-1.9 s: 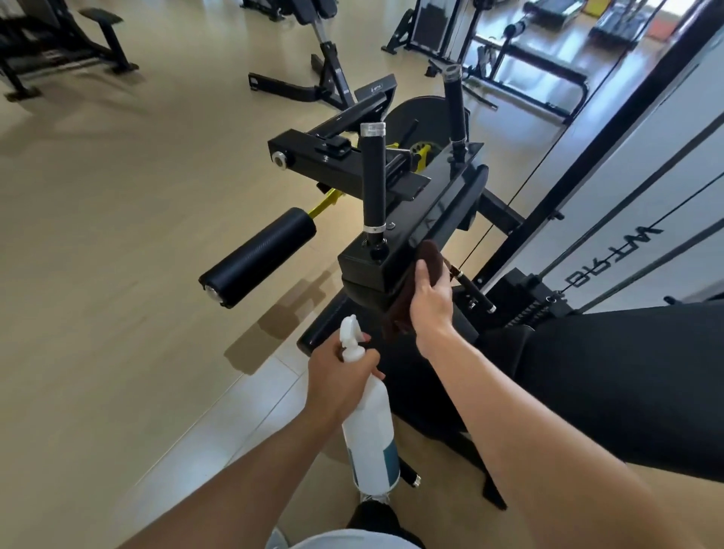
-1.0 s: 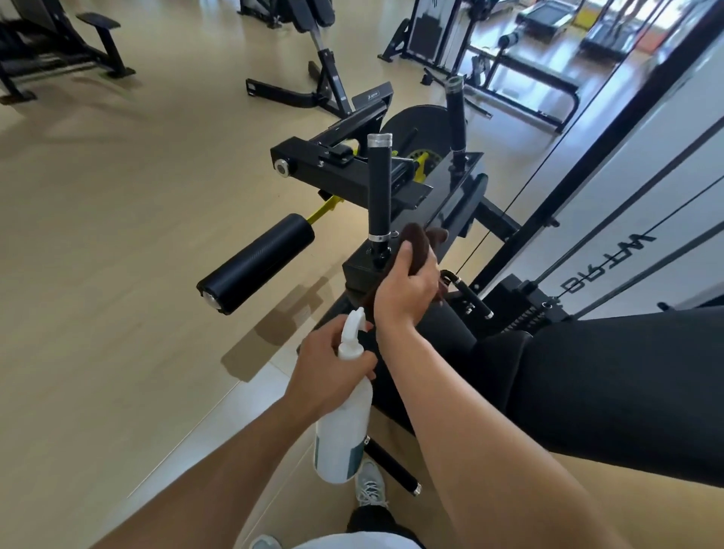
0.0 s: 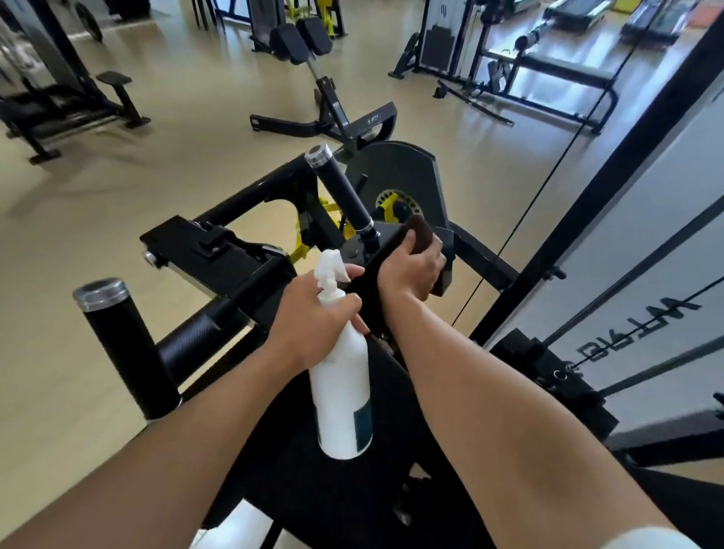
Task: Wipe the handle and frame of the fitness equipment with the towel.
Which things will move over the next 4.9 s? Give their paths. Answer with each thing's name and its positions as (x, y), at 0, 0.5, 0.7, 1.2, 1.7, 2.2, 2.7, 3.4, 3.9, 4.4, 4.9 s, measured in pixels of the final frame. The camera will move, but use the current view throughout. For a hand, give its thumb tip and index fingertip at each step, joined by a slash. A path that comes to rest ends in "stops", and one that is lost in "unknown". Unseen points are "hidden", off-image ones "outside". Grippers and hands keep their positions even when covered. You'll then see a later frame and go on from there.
white spray bottle: (339, 364) (340, 369) (336, 371) (335, 371) (340, 418) (339, 448) (348, 475) (333, 444) (352, 451) (385, 431) (311, 507)
brown towel: (409, 240) (403, 275) (390, 332) (427, 342) (412, 348) (424, 383) (405, 382) (367, 298) (397, 341) (434, 446) (394, 334)
left hand: (353, 303)/(365, 285) (351, 306)/(364, 286) (347, 308)/(365, 289) (346, 309)/(365, 299) (375, 363)/(396, 308) (389, 395)/(387, 376) (408, 403)/(408, 391) (353, 367)/(344, 341) (381, 375)/(380, 355) (404, 352)/(401, 351) (329, 417)/(332, 397)
right hand: (415, 232)/(425, 235) (385, 278)/(409, 259) (381, 320)/(386, 308) (466, 314)/(417, 307) (409, 349)/(381, 349) (434, 370)/(424, 354) (373, 373)/(365, 383) (401, 280)/(387, 294) (407, 320)/(394, 324) (464, 414)/(413, 421) (437, 317)/(395, 319)

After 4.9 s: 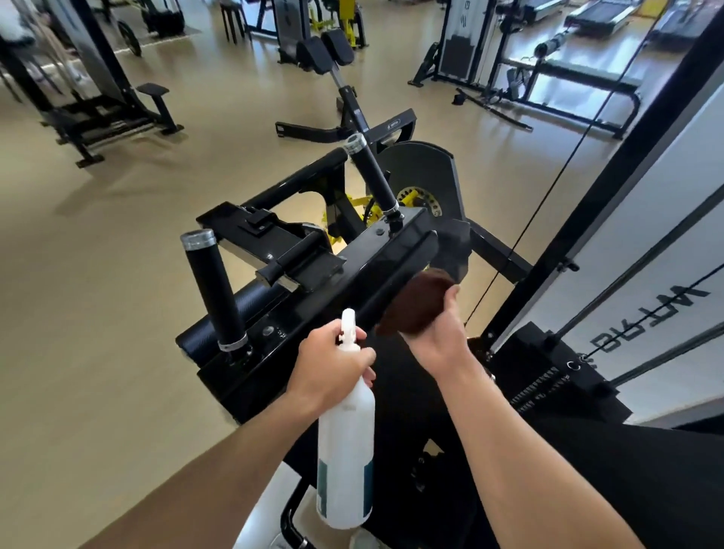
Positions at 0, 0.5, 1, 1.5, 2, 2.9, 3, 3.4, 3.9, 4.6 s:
white spray bottle: (347, 424) (323, 455) (247, 499) (278, 414) (316, 360) (119, 479) (125, 484) (119, 522) (152, 476) (84, 443)
brown towel: (415, 302) (403, 296) (341, 357) (375, 319) (448, 227) (295, 382) (279, 403) (258, 495) (270, 483) (252, 388)
left hand: (362, 355)/(365, 340) (330, 384)/(335, 361) (284, 417)/(292, 392) (325, 335)/(329, 324) (334, 312)/(349, 292) (170, 418)/(185, 387) (168, 411)/(182, 384) (172, 435)/(197, 401) (189, 411)/(180, 387) (139, 402)/(146, 361)
right hand: (454, 285)/(417, 290) (409, 256)/(409, 269) (329, 347)/(334, 332) (376, 309)/(362, 316) (447, 216)/(441, 226) (285, 366)/(295, 363) (262, 389)/(275, 386) (256, 473)/(258, 484) (276, 467)/(251, 466) (288, 454)/(246, 370)

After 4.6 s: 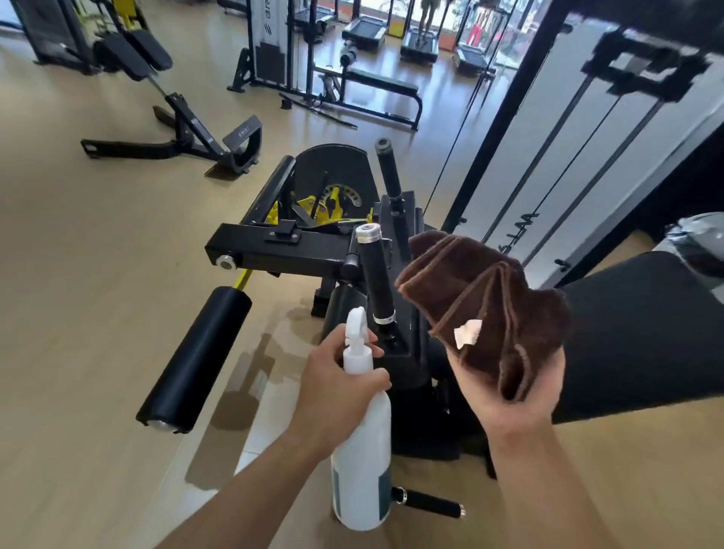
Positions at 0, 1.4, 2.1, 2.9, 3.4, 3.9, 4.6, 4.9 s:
white spray bottle: (363, 426) (372, 411) (374, 415) (358, 411) (362, 410) (344, 408) (336, 406) (339, 412)
brown towel: (484, 309) (429, 347) (422, 311) (428, 248) (437, 215) (364, 292) (326, 247) (370, 302)
left hand: (390, 371)/(375, 341) (396, 359)/(379, 324) (402, 361)/(383, 337) (386, 359)/(371, 321) (390, 355)/(377, 320) (371, 352)/(348, 318) (362, 351)/(346, 319) (369, 356)/(348, 320)
right hand: (538, 324)/(492, 293) (422, 335)/(417, 314) (432, 331)/(422, 312) (460, 203)/(445, 219) (489, 164)/(463, 181) (347, 313)/(385, 249) (333, 216)/(346, 204) (355, 310)/(369, 282)

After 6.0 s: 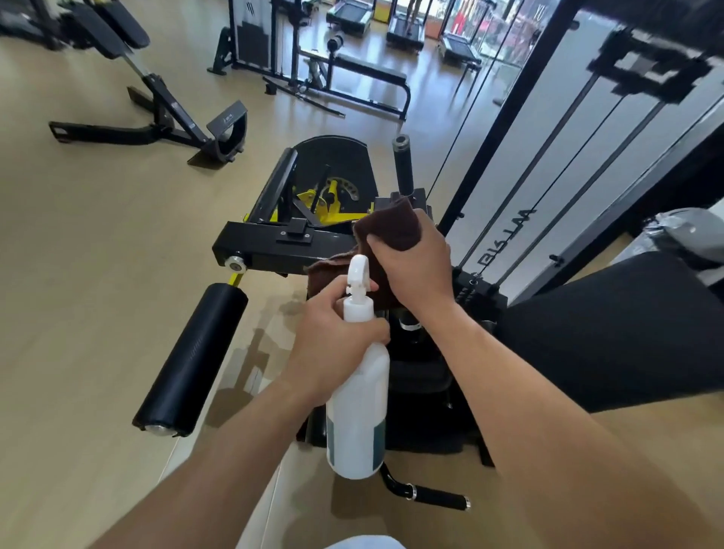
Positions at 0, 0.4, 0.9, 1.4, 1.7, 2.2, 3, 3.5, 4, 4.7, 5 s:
white spray bottle: (359, 376) (411, 383) (507, 259) (474, 237) (465, 225) (477, 249) (474, 233) (454, 218) (454, 221) stops
brown towel: (371, 249) (427, 306) (532, 251) (501, 229) (490, 227) (498, 236) (495, 175) (393, 190) (372, 147) (378, 158) (394, 189)
left hand: (393, 327)/(379, 288) (439, 337)/(436, 299) (513, 221)/(501, 193) (463, 210)/(453, 191) (454, 203)/(443, 182) (467, 218)/(456, 206) (464, 207)/(444, 193) (443, 190)/(417, 179) stops
right hand: (369, 233)/(385, 225) (401, 323)/(414, 280) (551, 236)/(523, 227) (510, 216)/(489, 214) (500, 213)/(479, 211) (505, 221)/(483, 221) (502, 162)/(491, 148) (392, 196)/(393, 174) (377, 138)/(379, 120) (381, 156)/(381, 135) (394, 200)/(393, 181)

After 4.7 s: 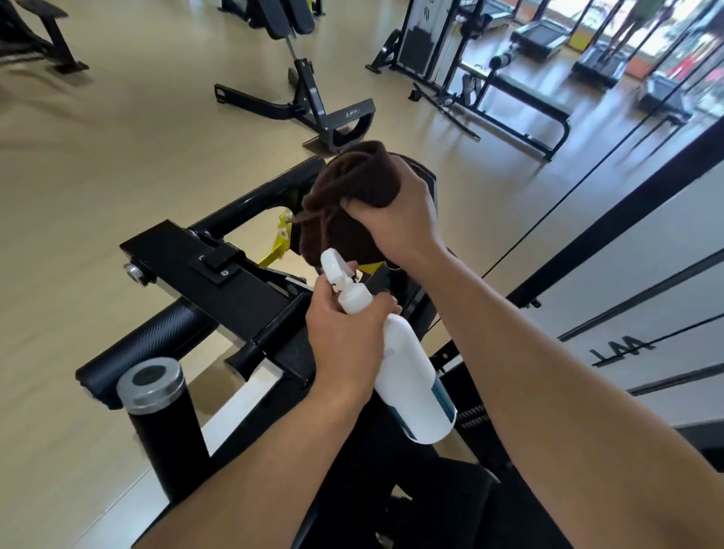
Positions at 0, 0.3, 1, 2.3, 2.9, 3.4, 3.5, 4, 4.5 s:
white spray bottle: (397, 352) (396, 353) (399, 355) (479, 504) outside outside outside outside outside
brown towel: (345, 204) (379, 251) (368, 246) (504, 536) outside outside outside outside outside
left hand: (396, 296)/(365, 263) (398, 293)/(366, 262) (402, 301)/(372, 270) (510, 439)/(494, 399) outside outside/(299, 538) outside/(296, 541) outside outside
right hand: (349, 202)/(363, 172) (372, 267)/(383, 240) (370, 261)/(382, 235) (468, 529)/(447, 508) outside outside outside outside outside

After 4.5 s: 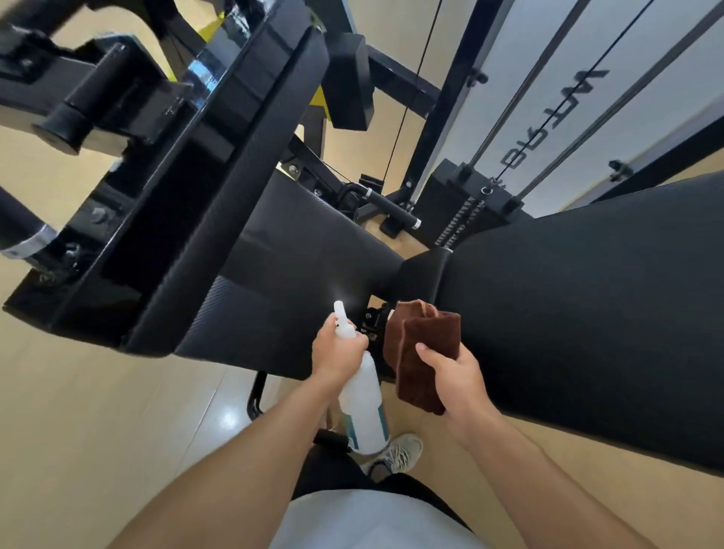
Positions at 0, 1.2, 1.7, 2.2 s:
white spray bottle: (358, 383) (355, 258) (389, 257) (365, 197)
brown towel: (422, 353) (413, 180) (451, 177) (365, 178)
left hand: (361, 341)/(355, 334) (365, 232)/(363, 220) (405, 239)/(403, 230) (386, 183)/(385, 178)
right hand: (419, 343)/(422, 335) (412, 179)/(424, 169) (459, 169)/(466, 167) (361, 194)/(361, 194)

